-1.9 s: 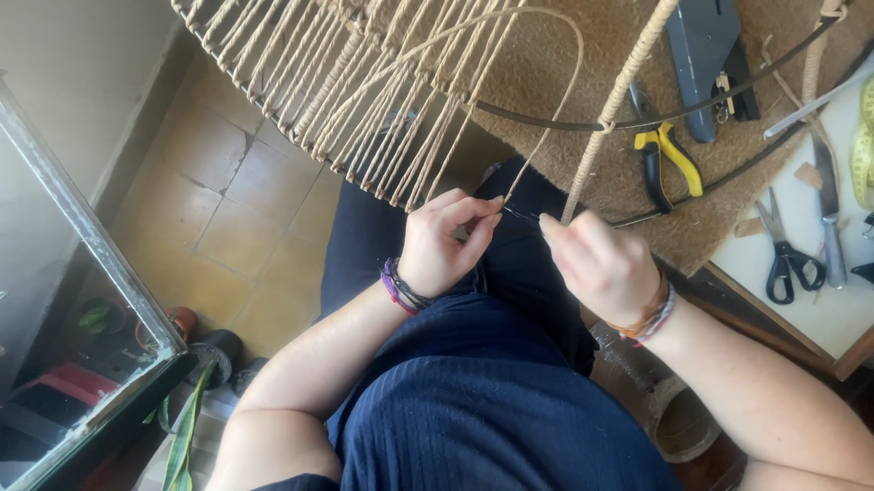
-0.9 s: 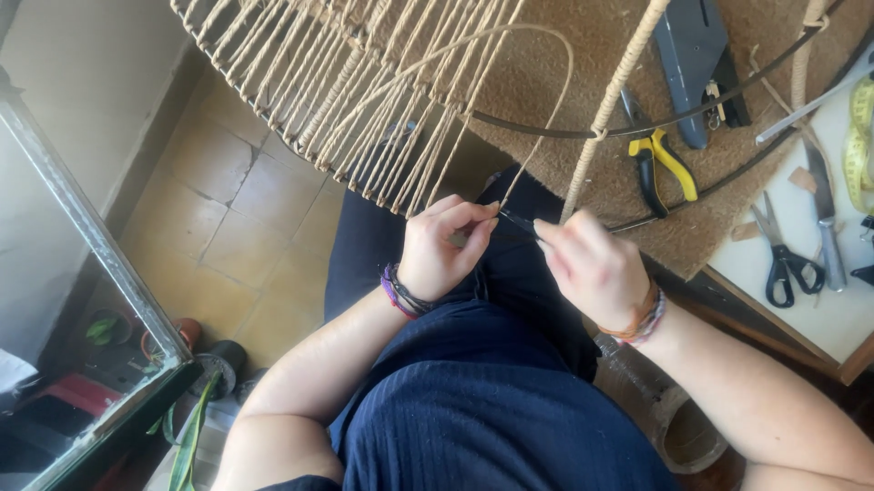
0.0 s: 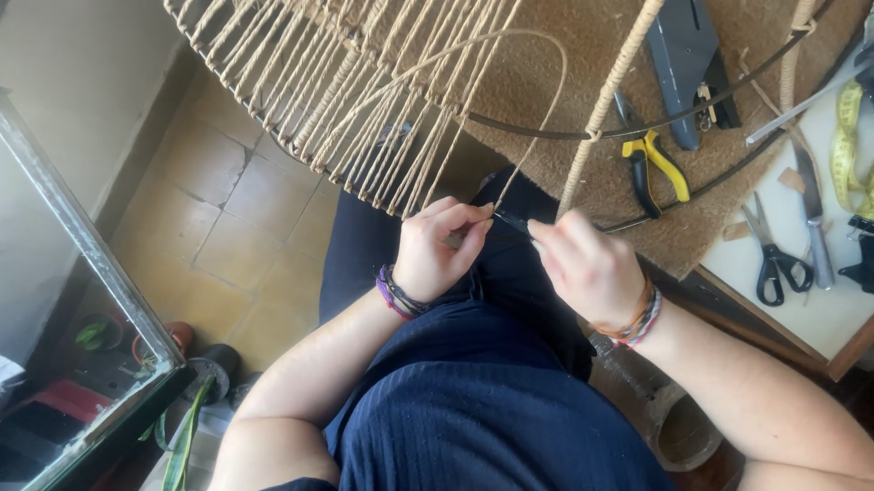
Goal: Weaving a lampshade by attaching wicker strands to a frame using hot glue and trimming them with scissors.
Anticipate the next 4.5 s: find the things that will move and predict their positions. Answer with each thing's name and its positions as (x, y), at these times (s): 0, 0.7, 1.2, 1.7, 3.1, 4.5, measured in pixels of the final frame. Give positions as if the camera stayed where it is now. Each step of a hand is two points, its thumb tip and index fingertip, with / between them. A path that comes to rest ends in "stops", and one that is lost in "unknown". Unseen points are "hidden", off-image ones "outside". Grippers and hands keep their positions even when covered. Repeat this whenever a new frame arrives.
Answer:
black metal tweezers: (519, 225) (537, 234) (525, 225) (527, 239) (550, 240) (535, 242)
long looped wicker strand: (556, 42) (555, 41) (556, 32) (550, 18) (569, 17) (571, 60)
left hand: (488, 222)/(488, 222) (489, 221)/(489, 221) (489, 222)/(491, 216) (484, 226)/(479, 216) (483, 209)/(490, 196) (487, 229)/(493, 217)
right hand: (545, 236)/(528, 224) (536, 240)/(531, 227) (546, 233)/(530, 219) (536, 242)/(529, 231) (569, 255)/(565, 244) (563, 258)/(549, 236)

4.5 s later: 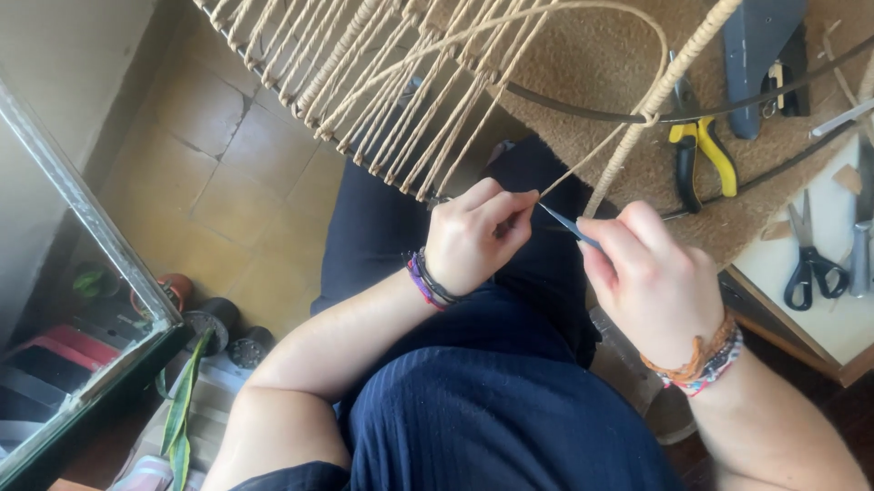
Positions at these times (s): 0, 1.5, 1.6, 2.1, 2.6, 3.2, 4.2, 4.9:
black metal tweezers: (572, 228) (653, 103) stops
dark gray plier stapler: (762, 55) (755, 44) (760, 44) (803, 183) (676, 271) (543, 255) (525, 235) (588, 240)
long looped wicker strand: (650, 20) (642, 2) outside outside outside (631, 7) (628, 9) (634, 24)
left hand: (520, 209)/(530, 196) (522, 205)/(525, 200) (520, 206)/(523, 205) (520, 205)/(523, 204) (504, 227)/(511, 222) (491, 216)/(500, 221) (482, 198)/(486, 212) (489, 212)/(495, 210)
right hand: (600, 248)/(589, 223) (716, 126)/(796, 74) (720, 108)/(806, 69) (802, 225)/(848, 208) (616, 320)/(598, 264) (526, 299)/(538, 257) (524, 282)/(537, 265) (562, 303)/(572, 260)

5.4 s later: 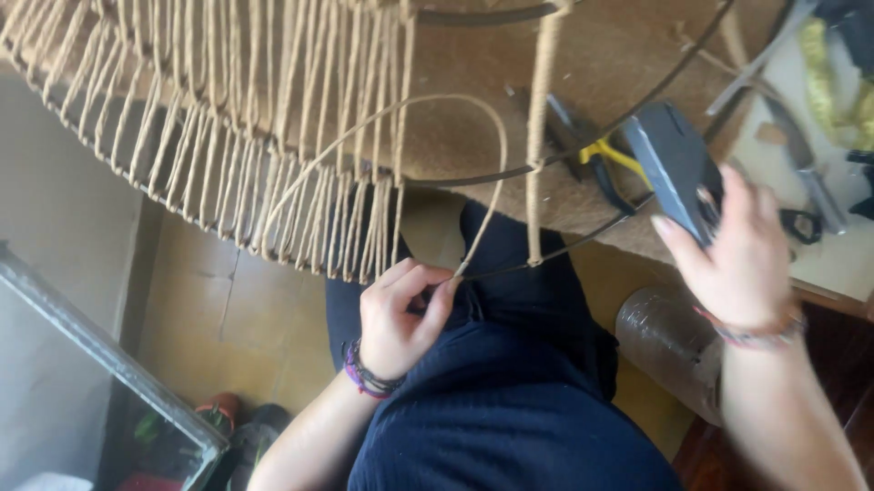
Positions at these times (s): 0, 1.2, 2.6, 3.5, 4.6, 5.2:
dark gray plier stapler: (679, 172) (627, 47) stops
yellow and black needle-nose pliers: (595, 153) (694, 236) (506, 291) (477, 233) (611, 126) (611, 126)
small brown paper strip: (726, 206) (726, 206) (726, 206) (726, 206) hidden (702, 225)
long looped wicker strand: (488, 109) (476, 98) (483, 101) (464, 104) stops
left hand: (450, 286)/(452, 285) (452, 279)/(453, 281) (440, 294)/(445, 287) (324, 284)/(318, 252) (593, 276)/(611, 276) (684, 280)/(694, 275)
right hand: (663, 221)/(725, 163) (690, 258)/(676, 229) (530, 311)/(510, 272) (535, 226)/(516, 199) (661, 192)/(673, 187) (692, 233)/(695, 229)

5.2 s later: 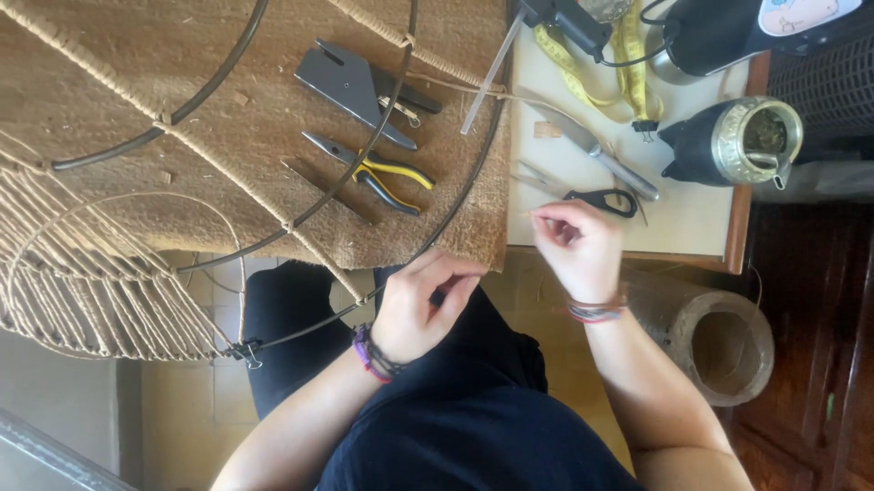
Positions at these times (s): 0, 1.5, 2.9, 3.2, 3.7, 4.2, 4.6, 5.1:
small brown paper strip: (527, 214) (399, 251) (273, 178) (272, 172) (263, 163) hidden hidden hidden
black hot glue gun: (567, 20) outside (483, 177) (483, 173) (479, 171) (439, 216) (421, 232) (428, 230)
left hand: (474, 279)/(484, 272) (395, 252)/(401, 265) (334, 200)/(338, 203) (336, 196)/(348, 197) (331, 183)/(342, 192) (428, 156)/(402, 145) (459, 182)/(441, 184) (410, 148)/(428, 137)
right hand: (535, 221)/(532, 217) (568, 13)/(599, 9) (510, 209)/(513, 163) (506, 208)/(512, 160) (504, 204)/(504, 158) (456, 236)/(454, 215) (432, 236)/(442, 225) (463, 243)/(449, 235)

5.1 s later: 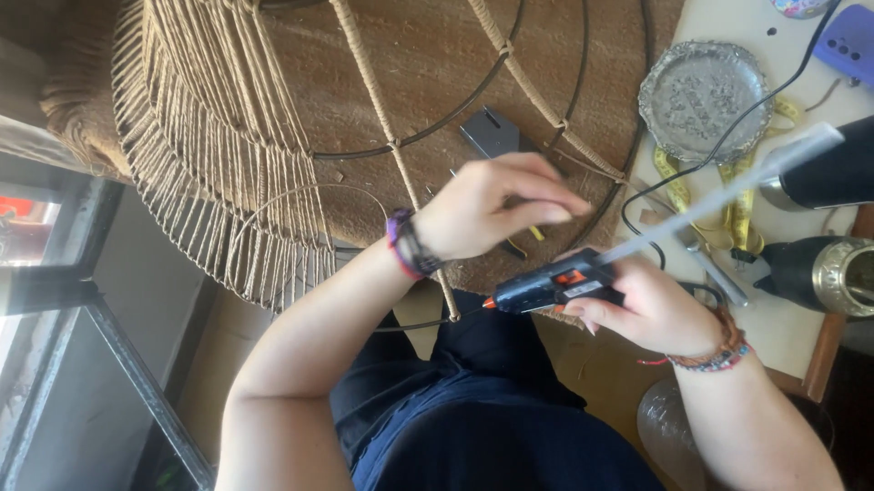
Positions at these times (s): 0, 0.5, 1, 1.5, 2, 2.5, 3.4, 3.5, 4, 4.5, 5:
small brown paper strip: hidden (502, 238) (493, 239) (498, 242) (501, 246) (502, 250) (391, 274) (372, 282) (315, 322) (314, 329) (337, 312)
black hot glue gun: (553, 284) (609, 254) (590, 254) (592, 253) (594, 249) (597, 245) (681, 131) (690, 135) (588, 173) hidden hidden
long looped wicker strand: (371, 196) (371, 196) (371, 196) (371, 196) (371, 196) (371, 196) (371, 196) (371, 196) (371, 196) (296, 197) (299, 201)
left hand: (564, 215)/(580, 209) (491, 241)/(484, 236) (490, 246)/(479, 243) (494, 246)/(483, 241) (497, 249)/(486, 245) (500, 255)/(489, 250) (380, 278)/(375, 277) (361, 287)/(356, 288) (310, 322)/(307, 320) (307, 330)/(306, 325) (327, 312)/(327, 307)
right hand: (575, 302)/(560, 290) (635, 280)/(640, 232) (621, 277)/(631, 242) (623, 277)/(634, 243) (627, 275)/(635, 239) (628, 269)/(639, 235) (712, 153)/(727, 110) (719, 153)/(731, 126) (402, 283)/(394, 262) (367, 319)/(367, 322) (352, 289)/(352, 301)

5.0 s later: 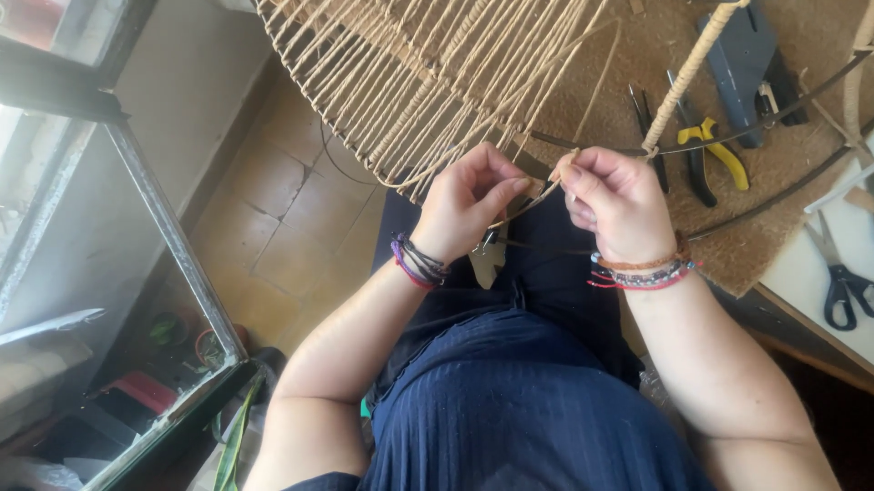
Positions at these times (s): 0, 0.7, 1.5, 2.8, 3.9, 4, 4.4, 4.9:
small brown paper strip: (534, 188) (536, 191) (542, 183) (530, 201) (538, 220) (541, 222) (525, 224) (506, 232)
long looped wicker strand: (617, 20) (625, 23) (624, 24) (625, 12) (606, 3) (599, 12) (585, 26) (553, 71)
left hand: (523, 184)/(519, 179) (522, 186)/(519, 184) (527, 187)/(535, 183) (539, 227)/(531, 213) (540, 229)/(525, 227) (537, 237)/(532, 228) (528, 238)/(517, 216) (514, 250)/(500, 219)
right hand: (567, 166)/(562, 180) (566, 153)/(557, 162) (563, 151)/(555, 159) (564, 159)/(558, 166) (550, 239)/(549, 241) (536, 255)/(537, 259) (526, 253)/(524, 267) (505, 229)/(511, 225)

